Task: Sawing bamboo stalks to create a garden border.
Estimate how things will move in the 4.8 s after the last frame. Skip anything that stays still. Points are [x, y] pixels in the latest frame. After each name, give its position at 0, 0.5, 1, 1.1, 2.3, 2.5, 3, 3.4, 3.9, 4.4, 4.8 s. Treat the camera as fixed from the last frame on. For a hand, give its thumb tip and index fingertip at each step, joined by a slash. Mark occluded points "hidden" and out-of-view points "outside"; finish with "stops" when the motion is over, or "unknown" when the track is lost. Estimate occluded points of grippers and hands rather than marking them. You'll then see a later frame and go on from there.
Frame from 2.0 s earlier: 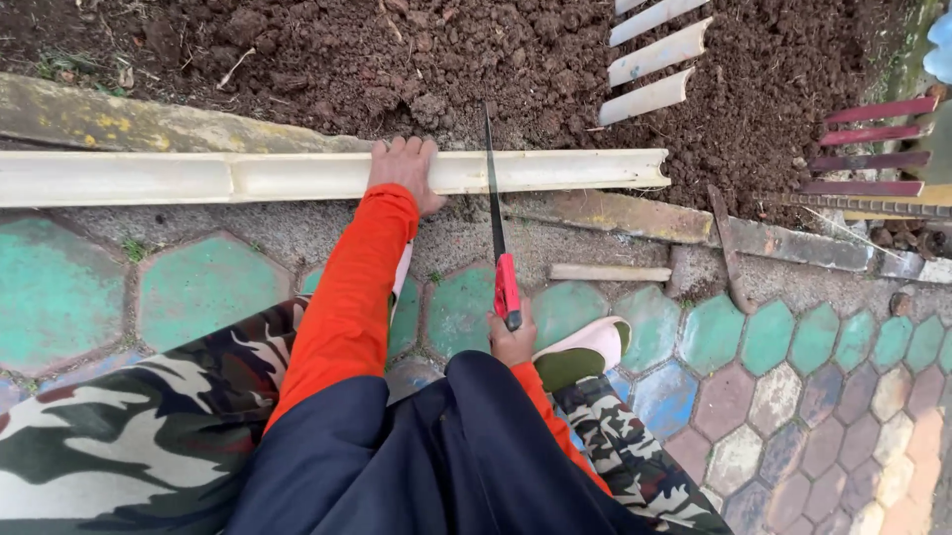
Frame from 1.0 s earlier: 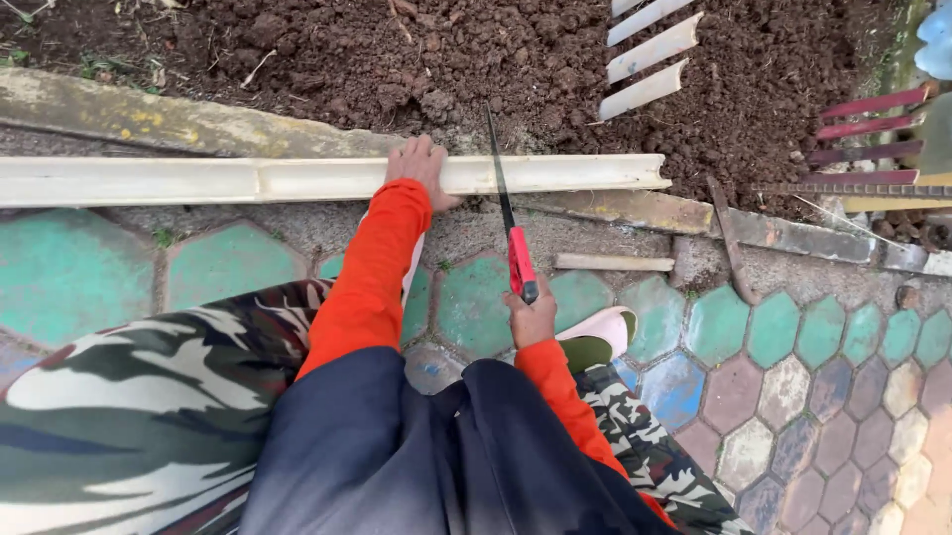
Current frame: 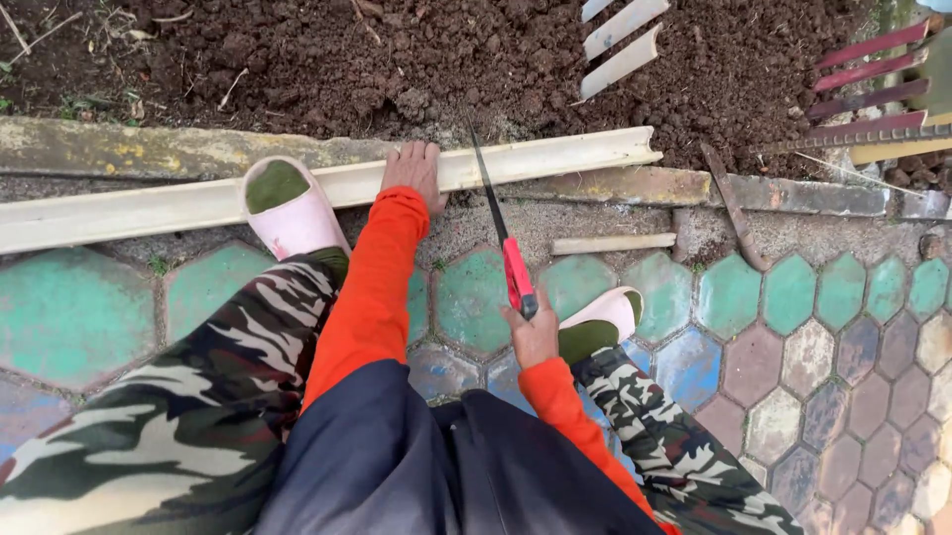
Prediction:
hand saw with red handle: [498, 221] [497, 225] [504, 234] [506, 230] [500, 207] [490, 166] [489, 144] [488, 144] [498, 215] [496, 180] [495, 203]
right hand: [507, 303]/[520, 296] [502, 299]/[515, 288] [514, 317]/[524, 304] [511, 312]/[522, 299] [496, 277]/[509, 261] [492, 250]/[506, 246] [490, 236]/[503, 227] [491, 234]/[503, 227] [497, 286]/[506, 277] [498, 269]/[508, 257] [501, 281]/[511, 272]

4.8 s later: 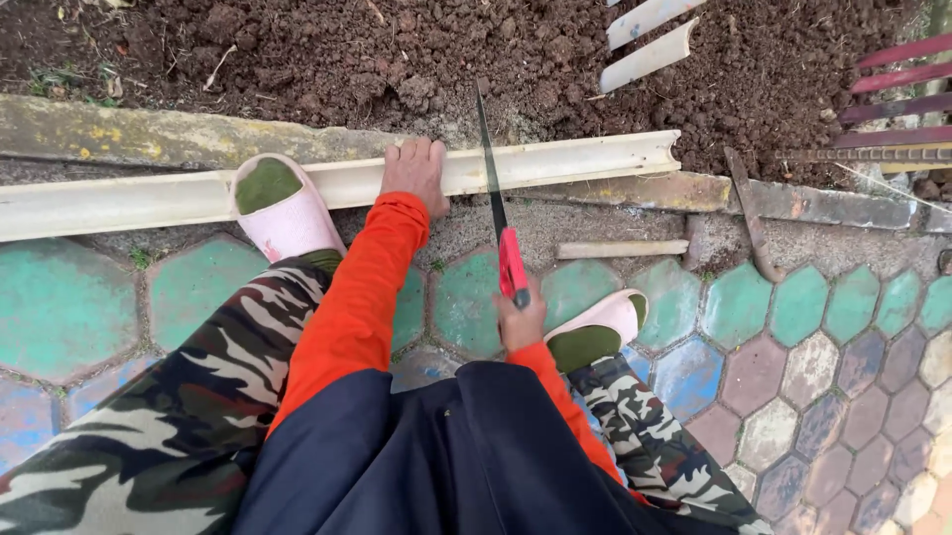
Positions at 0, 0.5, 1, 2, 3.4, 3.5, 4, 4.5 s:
hand saw with red handle: [498, 210] [497, 146] [503, 202] [502, 223] [505, 201] [501, 193] [503, 217] [515, 194]
left hand: [437, 194]/[436, 159] [441, 199]/[440, 159] [438, 195]/[439, 154] [439, 193]/[435, 152] [444, 183]/[438, 138] [444, 181]/[437, 136] [437, 173]/[430, 132] [439, 174]/[431, 133]
right hand: [500, 292]/[511, 282] [499, 250]/[511, 243] [506, 281]/[513, 268] [500, 305]/[516, 281] [506, 286]/[518, 275] [505, 282]/[515, 270] [509, 298]/[518, 283] [521, 286]/[531, 271]

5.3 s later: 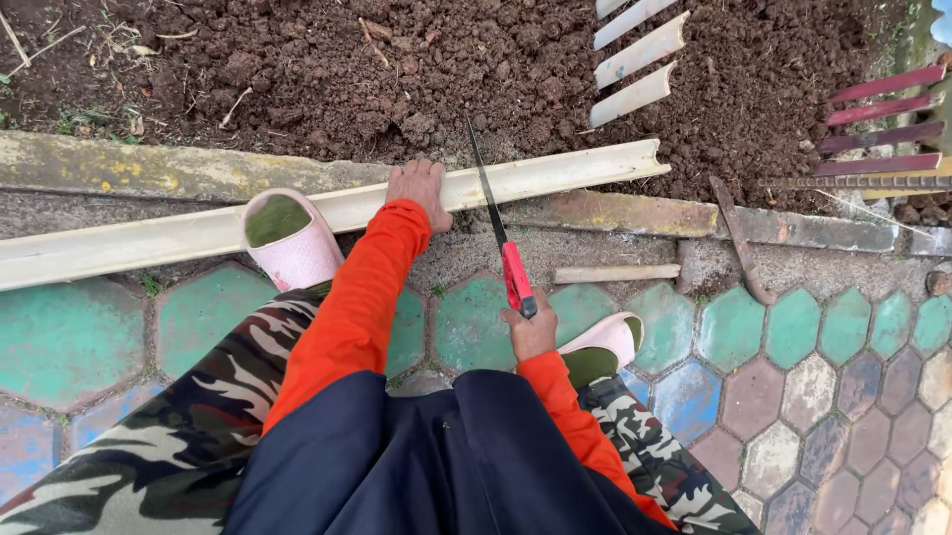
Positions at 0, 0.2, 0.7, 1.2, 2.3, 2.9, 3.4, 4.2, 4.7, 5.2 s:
hand saw with red handle: [498, 226] [501, 218] [502, 231] [492, 207] [492, 216] [500, 258] [502, 261] [477, 146] [485, 174] [492, 199]
right hand: [504, 315]/[515, 304] [515, 309]/[523, 296] [506, 312]/[516, 294] [496, 294]/[507, 285] [498, 299]/[508, 294] [507, 325]/[519, 302] [507, 340]/[520, 324] [491, 245]/[501, 235] [492, 261]/[502, 253] [493, 273]/[506, 256]

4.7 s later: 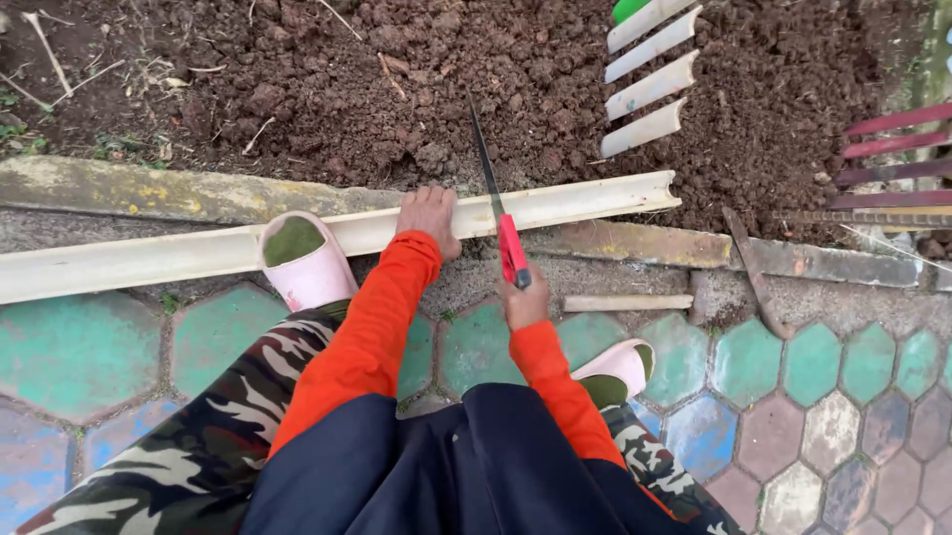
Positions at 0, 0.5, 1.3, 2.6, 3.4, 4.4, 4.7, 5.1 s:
hand saw with red handle: [495, 198] [502, 223] [496, 198] [493, 190] [489, 163] [499, 222] [501, 234] [507, 255]
right hand: [502, 285]/[512, 277] [502, 297]/[515, 280] [501, 285]/[512, 273] [499, 287]/[513, 280] [498, 262]/[509, 255] [504, 305]/[512, 290] [507, 322]/[515, 306] [510, 339]/[520, 325]

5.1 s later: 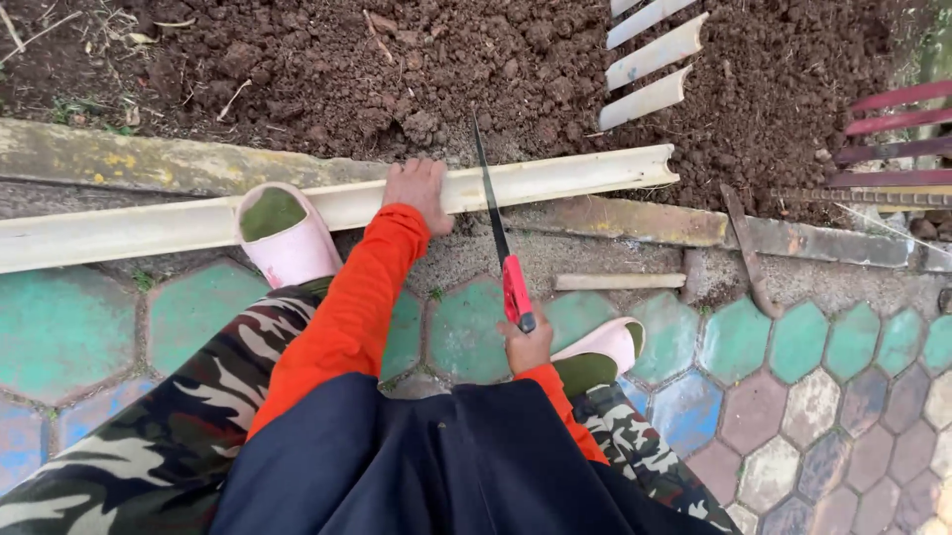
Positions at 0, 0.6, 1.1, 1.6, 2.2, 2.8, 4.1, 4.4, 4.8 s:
hand saw with red handle: [500, 238] [486, 173] [482, 174] [492, 194] [496, 208] [486, 158] [497, 217] [499, 221] [495, 194]
right hand: [501, 324]/[511, 309] [488, 273]/[500, 263] [488, 265]/[498, 255] [491, 287]/[504, 273] [495, 290]/[504, 279] [490, 255]/[501, 245] [499, 298]/[510, 291] [497, 300]/[505, 286] [495, 278]/[502, 259]

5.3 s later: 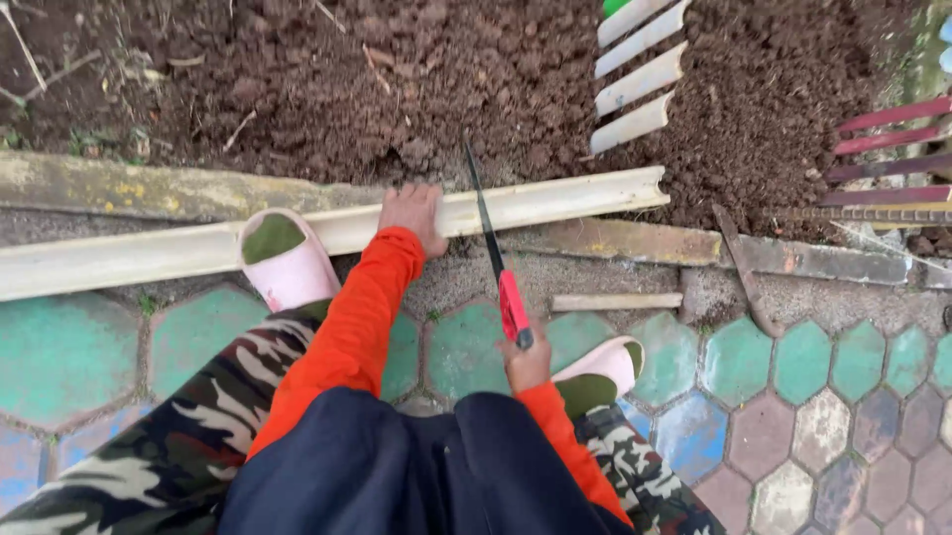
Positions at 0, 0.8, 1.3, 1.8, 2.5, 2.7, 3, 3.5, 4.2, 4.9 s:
hand saw with red handle: [495, 254] [533, 262] [536, 286] [541, 290] [505, 295] [501, 296] [499, 312] [500, 297] [497, 308] [494, 284]
long split bamboo stalk: [341, 230] [324, 237] [319, 257] [305, 243] [313, 248] [313, 244] [314, 247] [317, 246] [319, 254] [331, 248]
left hand: [435, 235]/[432, 192] [438, 253]/[425, 203] [425, 271]/[409, 217] [410, 259]/[399, 216] [406, 250]/[405, 217] [402, 242]/[404, 221] [398, 243]/[399, 227] [393, 255]/[399, 227] [398, 255]/[401, 228] [449, 231]/[418, 228]
right hand: [501, 335]/[509, 317] [533, 345]/[545, 335] [541, 370]/[554, 363] [544, 380]/[559, 370] [506, 381]/[527, 367] [503, 385]/[525, 370] [508, 400]/[528, 384] [507, 395]/[525, 380] [504, 388]/[522, 373] [503, 365]/[517, 348]

